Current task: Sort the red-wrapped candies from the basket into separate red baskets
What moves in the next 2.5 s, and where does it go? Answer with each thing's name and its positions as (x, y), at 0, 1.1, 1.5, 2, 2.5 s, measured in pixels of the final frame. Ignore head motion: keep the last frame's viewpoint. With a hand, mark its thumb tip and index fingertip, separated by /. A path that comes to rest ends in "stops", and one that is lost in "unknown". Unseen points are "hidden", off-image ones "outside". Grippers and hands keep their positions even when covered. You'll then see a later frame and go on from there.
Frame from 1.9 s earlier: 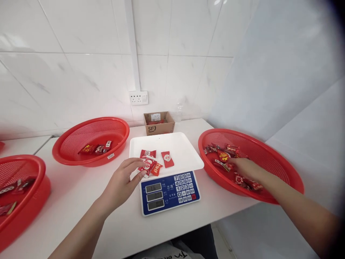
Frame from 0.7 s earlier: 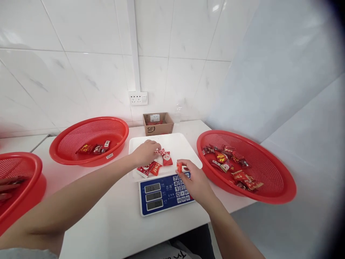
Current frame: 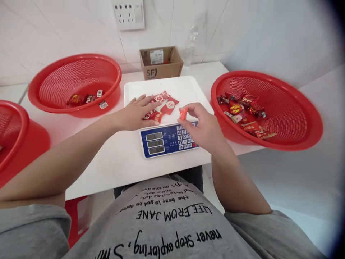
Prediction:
orange-red candy with pale lettering: (183, 114) (168, 161) (177, 124) (173, 102) (166, 93)
left hand: (159, 123)/(161, 103) (167, 160)/(161, 169) (155, 124)/(157, 113) (160, 115)/(165, 101) (167, 112)/(160, 95)
right hand: (180, 119)/(180, 113) (166, 163)/(169, 169) (178, 126)/(171, 121) (174, 100)/(175, 110) (168, 90)/(170, 100)

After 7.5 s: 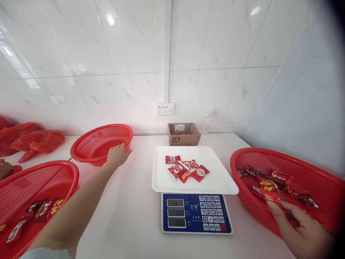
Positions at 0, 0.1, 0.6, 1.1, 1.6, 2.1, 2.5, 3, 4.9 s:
red plastic basket: (102, 144) (110, 145) (122, 149) (119, 152) stops
red candy with white edge and lettering: (176, 170) (176, 170) (176, 170) (177, 170) (161, 162) (143, 153) (138, 157) (131, 163) (125, 163)
orange-red candy with yellow lettering: (184, 176) (184, 176) (184, 176) (184, 176) (184, 176) (184, 176) (184, 176) (188, 176) (142, 149)
orange-red candy with pale lettering: hidden hidden (269, 196) (262, 194) (256, 191) stops
left hand: (132, 149)/(125, 145) (138, 151)/(132, 147) (138, 163)/(136, 161) (175, 176)/(178, 168) (169, 171)/(181, 159) (144, 152)/(144, 153) (139, 153)/(138, 149) (185, 176)/(191, 172) (133, 150)/(130, 151)

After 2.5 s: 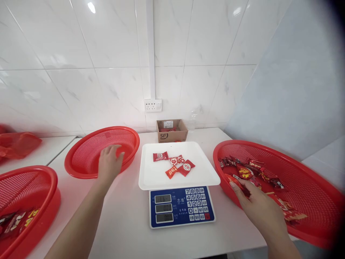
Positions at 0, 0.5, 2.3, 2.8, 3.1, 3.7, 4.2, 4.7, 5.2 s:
red candy with white edge and lettering: (123, 157) (116, 164) (110, 164) (117, 148) (115, 146) (108, 169) stops
orange-red candy with yellow lettering: (171, 171) (175, 172) (129, 148) stops
dark red candy with white label: (161, 156) (161, 156) (161, 156) (161, 156) (161, 156) (160, 156) (153, 155) (137, 157) (119, 158)
left hand: (124, 152)/(123, 148) (172, 172)/(177, 167) (119, 150)/(116, 151) (119, 143)/(118, 144) (120, 142)/(116, 140) (155, 153)/(154, 150) (155, 157)/(154, 152) (136, 144)/(137, 143) (176, 162)/(182, 159)

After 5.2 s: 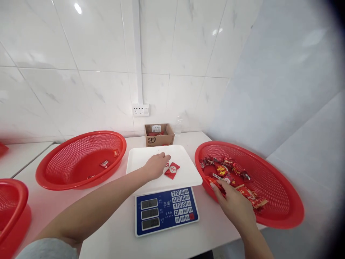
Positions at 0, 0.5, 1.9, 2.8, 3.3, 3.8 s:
red and white floral candy: (166, 164) (151, 163) (144, 171) (156, 191) (159, 190) (127, 170)
orange-red candy with pale lettering: (215, 183) (215, 179) (214, 179) (164, 205) (163, 196) (163, 183)
left hand: (163, 166)/(169, 162) (155, 161)/(152, 162) (148, 180)/(147, 166) (153, 191)/(158, 192) (151, 182)/(151, 172) (126, 167)/(125, 161)
right hand: (215, 183)/(215, 182) (214, 181)/(216, 181) (214, 180)/(216, 180) (169, 191)/(162, 202) (159, 190)/(158, 199) (163, 188)/(160, 187)

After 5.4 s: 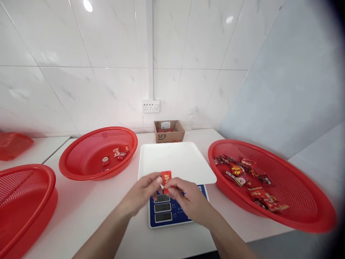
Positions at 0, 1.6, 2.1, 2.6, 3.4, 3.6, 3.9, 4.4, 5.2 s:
orange-red candy with pale lettering: (166, 178) (161, 165) stops
red candy with gold end: hidden hidden hidden hidden (178, 165) (174, 167) (174, 167) (174, 170) (173, 186)
small red candy with white print: hidden hidden hidden hidden (184, 157) (180, 152) (167, 151) stops
left hand: (160, 174)/(163, 180) (138, 160)/(146, 163) (140, 160)/(146, 163) (136, 162)/(141, 165) (135, 163)/(142, 168) (132, 164)/(141, 169) (129, 164)/(138, 167) (133, 166)/(141, 169) (169, 179)/(169, 184)
right hand: (171, 186)/(166, 192) (229, 178)/(228, 162) (224, 173)/(221, 169) (211, 164)/(212, 163) (181, 157)/(186, 154) (177, 151)/(181, 154) (176, 159)/(174, 155) (177, 171)/(172, 168) (176, 182)/(167, 189)

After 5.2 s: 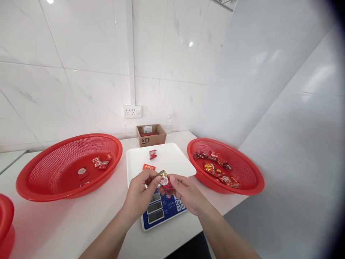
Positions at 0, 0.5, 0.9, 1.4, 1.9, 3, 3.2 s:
red candy with gold end: (165, 182) (164, 183) (164, 185) (165, 168) stops
shiny dark red candy: hidden hidden hidden hidden (198, 157) (163, 161) (159, 169)
left hand: (162, 176)/(161, 181) (161, 175)/(159, 188) (163, 179)/(158, 190) (148, 166)/(143, 156) (149, 171)/(147, 162) (140, 172)/(142, 162) (141, 173)/(143, 162)
right hand: (168, 177)/(160, 186) (161, 181)/(164, 191) (164, 182)/(161, 185) (191, 149)/(189, 143) (198, 159)/(199, 156) (162, 165)/(153, 156) (162, 166)/(154, 160)

